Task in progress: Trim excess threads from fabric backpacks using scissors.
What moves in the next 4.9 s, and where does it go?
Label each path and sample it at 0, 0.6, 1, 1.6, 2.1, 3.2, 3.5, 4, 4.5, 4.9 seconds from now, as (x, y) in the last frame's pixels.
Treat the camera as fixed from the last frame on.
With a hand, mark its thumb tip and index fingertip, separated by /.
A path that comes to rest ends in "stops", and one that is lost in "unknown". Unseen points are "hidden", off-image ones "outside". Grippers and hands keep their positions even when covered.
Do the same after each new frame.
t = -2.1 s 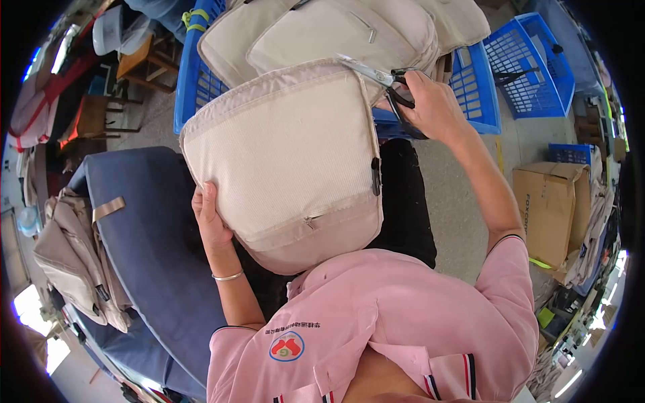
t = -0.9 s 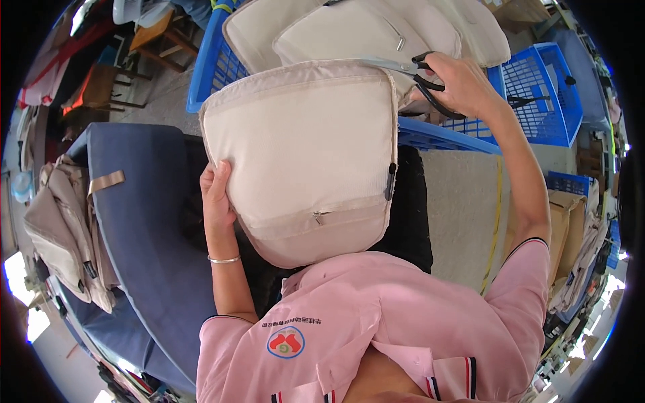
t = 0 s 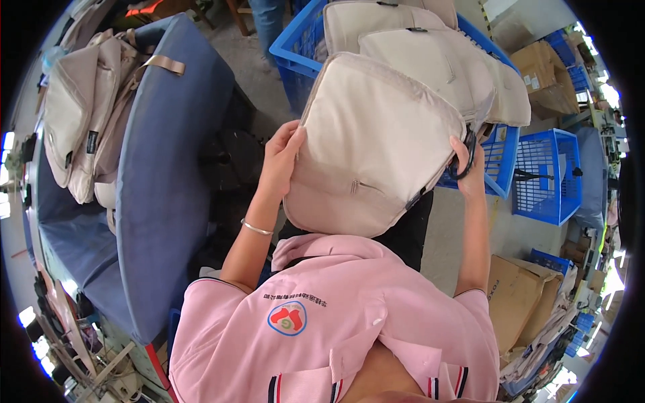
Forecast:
black-handled scissors: (469, 141) (472, 201) (456, 161) (449, 165) (444, 164) (452, 168) (418, 180) (384, 183) (451, 128) (441, 119)
beige fabric backpack: (371, 146) (397, 144) (391, 149) (378, 145) (383, 148) (149, 88) (80, 107) (66, 98) (74, 98) (87, 93)
beige fabric backpack: (433, 58) (433, 58) (433, 58) (433, 58) (433, 58) (433, 58) (433, 58) (433, 58) (433, 58) (433, 82)
left hand: (301, 129)/(307, 123) (329, 82)/(335, 79) (323, 106)/(331, 100) (323, 114)/(332, 109) (323, 122)/(332, 117) (49, 93)/(52, 87) (61, 112)/(40, 125) (94, 93)/(69, 91) (101, 89)/(82, 91) (194, 21)/(188, 9)
right hand: (450, 138)/(450, 141) (457, 201)/(461, 202) (437, 181)/(466, 166) (434, 188)/(465, 171) (431, 179)/(465, 167) (435, 176)/(441, 178) (404, 189)/(411, 193) (370, 195)/(384, 199) (435, 126)/(436, 139) (425, 129)/(431, 133)

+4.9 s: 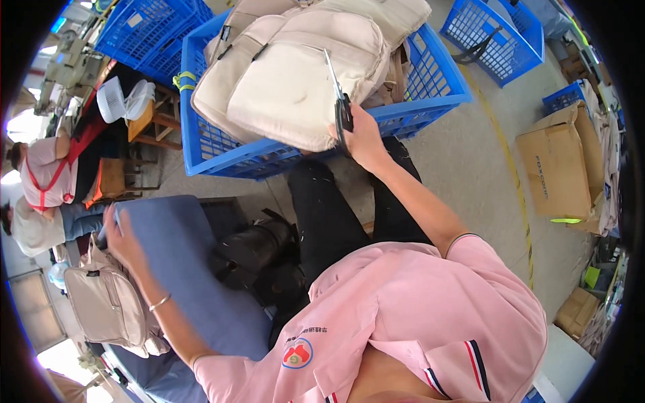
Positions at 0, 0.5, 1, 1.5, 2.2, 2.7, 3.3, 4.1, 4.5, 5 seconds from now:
black-handled scissors: (341, 103) (388, 191) (416, 216) (421, 150) (371, 139) (380, 128) (380, 141) (394, 138) (418, 184) (396, 166)
beige fabric backpack: (302, 83) (335, 125) (361, 165) (356, 181) (324, 186) (326, 186) (325, 192) (341, 190) (328, 190) (328, 190)
left hand: (123, 212)/(113, 206) (376, 93)/(394, 74) (405, 95)/(417, 90) (365, 96)/(369, 93) (306, 111)/(310, 107) (302, 105)/(307, 98) (322, 133)/(318, 128) (337, 129)/(333, 122) (315, 125)/(310, 125) (313, 128)/(310, 128)
right hand: (333, 126)/(345, 121) (395, 204)/(403, 190) (430, 226)/(433, 212) (417, 164)/(427, 150) (369, 148)/(382, 142) (363, 144)/(376, 134) (386, 163)/(389, 155) (392, 165)/(397, 153) (416, 204)/(432, 183) (391, 192)/(419, 172)

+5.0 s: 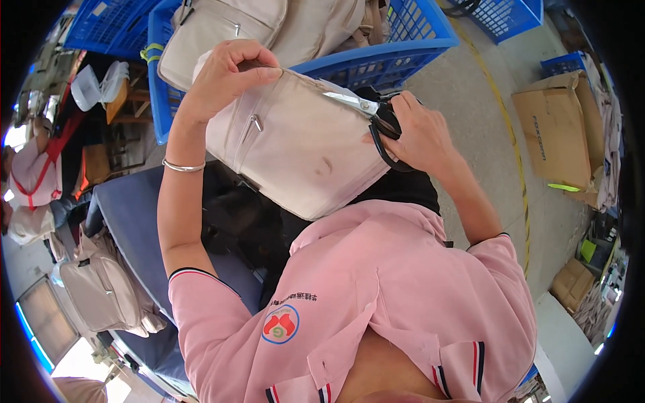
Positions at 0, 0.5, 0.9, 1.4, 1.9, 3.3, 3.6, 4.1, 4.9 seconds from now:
black-handled scissors: (371, 110) (366, 109) (363, 106) (358, 92) (333, 77) (367, 85) (381, 92) (341, 107) (332, 109)
beige fabric backpack: (297, 141) (294, 141) (289, 145) (290, 139) (285, 139) (271, 135) (217, 137) (255, 158) (265, 146)
left hand: (270, 74)/(268, 74) (267, 74)/(265, 76) (272, 79)/(271, 78) (260, 65)/(262, 60) (261, 64)/(260, 61) (231, 176)/(232, 169) (169, 180)/(165, 170) (264, 125)/(267, 120) (234, 117)/(233, 117)
right hand: (367, 138)/(399, 116) (359, 137)/(389, 117) (357, 134)/(385, 119) (349, 120)/(378, 100) (333, 106)/(356, 83) (350, 93)/(361, 104) (367, 98)/(361, 103) (342, 124)/(348, 107) (348, 139)/(356, 100)

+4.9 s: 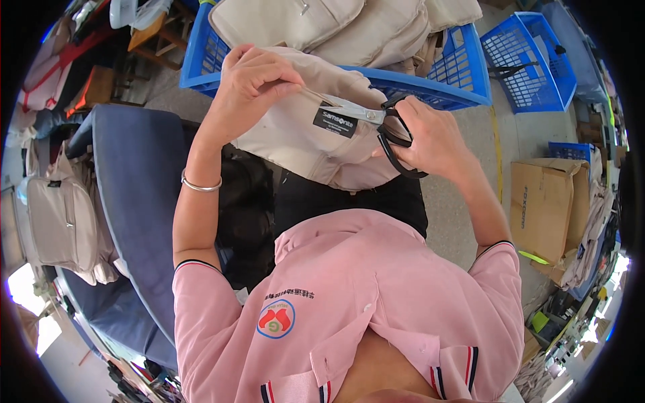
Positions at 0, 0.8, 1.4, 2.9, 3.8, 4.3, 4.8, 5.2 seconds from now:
black-handled scissors: (379, 118) (405, 119) (423, 128) outside (443, 164) (422, 171) (429, 139) (406, 113)
beige fabric backpack: (312, 126) (307, 116) (200, 149) (64, 209) stops
beige fabric backpack: (284, 18) (284, 18) hidden (284, 11) (417, 67) (411, 79) (328, 100) (324, 101)
left hand: (292, 85)/(292, 85) (232, 122)/(216, 116) (192, 143)/(188, 133) (78, 203)/(71, 205) (517, 179)/(543, 99) (348, 116)/(350, 116) (268, 124)/(281, 121) (267, 125)/(281, 123)
right hand: (383, 150)/(403, 119) (393, 142)/(406, 136) (406, 141)/(405, 145) (355, 7)/(366, 10) (421, 154)/(428, 163) (402, 168)/(410, 175) (413, 152)/(430, 154) (390, 129)/(414, 128)

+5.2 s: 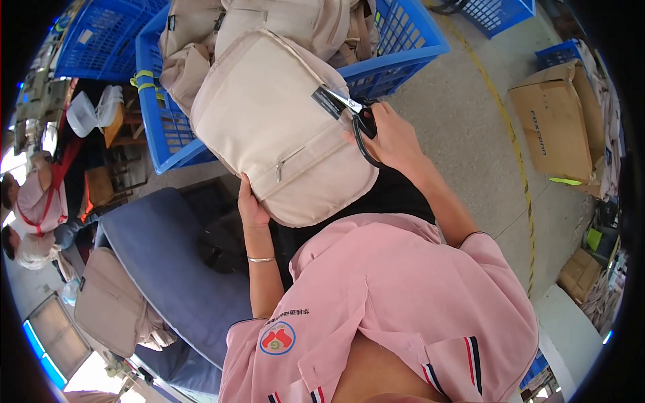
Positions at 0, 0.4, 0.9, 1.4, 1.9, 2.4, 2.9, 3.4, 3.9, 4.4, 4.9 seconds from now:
black-handled scissors: (356, 109) (352, 109) (363, 118) (426, 107) (334, 108) (308, 82) (369, 116) (346, 115) (343, 122) (337, 126) (334, 129)
beige fabric backpack: (282, 129) (283, 129) (274, 129) (212, 179) (248, 168) (242, 204) (258, 187) (254, 189) (247, 190) stops
left hand: (243, 174)/(257, 163) (245, 174)/(259, 164) (231, 186)/(232, 181) (139, 233)/(135, 228) (188, 134)/(190, 133) (212, 148)/(207, 145) (217, 126)/(217, 126) (215, 130)/(216, 128) (213, 137)/(216, 134) (217, 138)/(219, 135) (221, 139)/(223, 136)
right hand: (344, 136)/(373, 118) (340, 135)/(371, 129) (350, 132)/(363, 147) (411, 111)/(401, 116) (335, 132)/(357, 98) (296, 127)/(299, 114) (367, 151)/(386, 105) (349, 148)/(372, 110) (346, 153)/(366, 117) (339, 159)/(363, 123) (336, 163)/(361, 126)

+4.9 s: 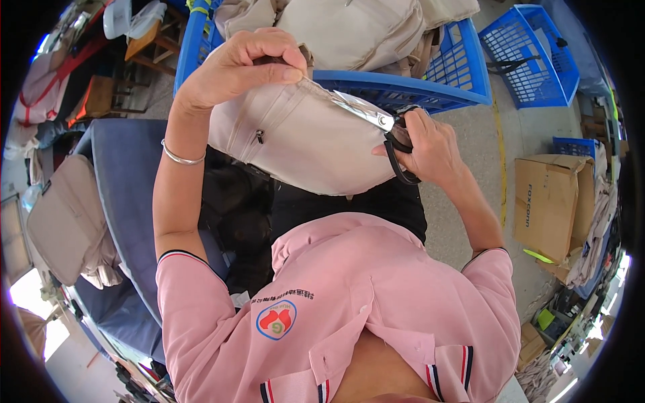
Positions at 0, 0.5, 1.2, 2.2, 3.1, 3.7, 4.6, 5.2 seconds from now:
black-handled scissors: (387, 123) (391, 120) (408, 96) (358, 146) (423, 7) (476, 87) (409, 178) (387, 82)
beige fabric backpack: (307, 135) (299, 152) (290, 115) (65, 201) (71, 199) (68, 224) stops
beige fabric backpack: (351, 30) (351, 30) (351, 30) (351, 30) (353, 21) (407, 37) (393, 87) (299, 110)
left hand: (295, 78)/(297, 77) (301, 81)/(302, 82) (274, 155)/(273, 152) (89, 214)/(67, 219) (91, 215)/(85, 212) outside (371, 117)/(368, 109) (250, 141)/(260, 135)
right hand: (375, 153)/(411, 131) (380, 148)/(413, 122) (392, 111)/(405, 116) (349, 165)/(373, 164) (408, 11)/(421, 21) (446, 79)/(454, 89) (404, 180)/(416, 178) (369, 97)/(383, 100)

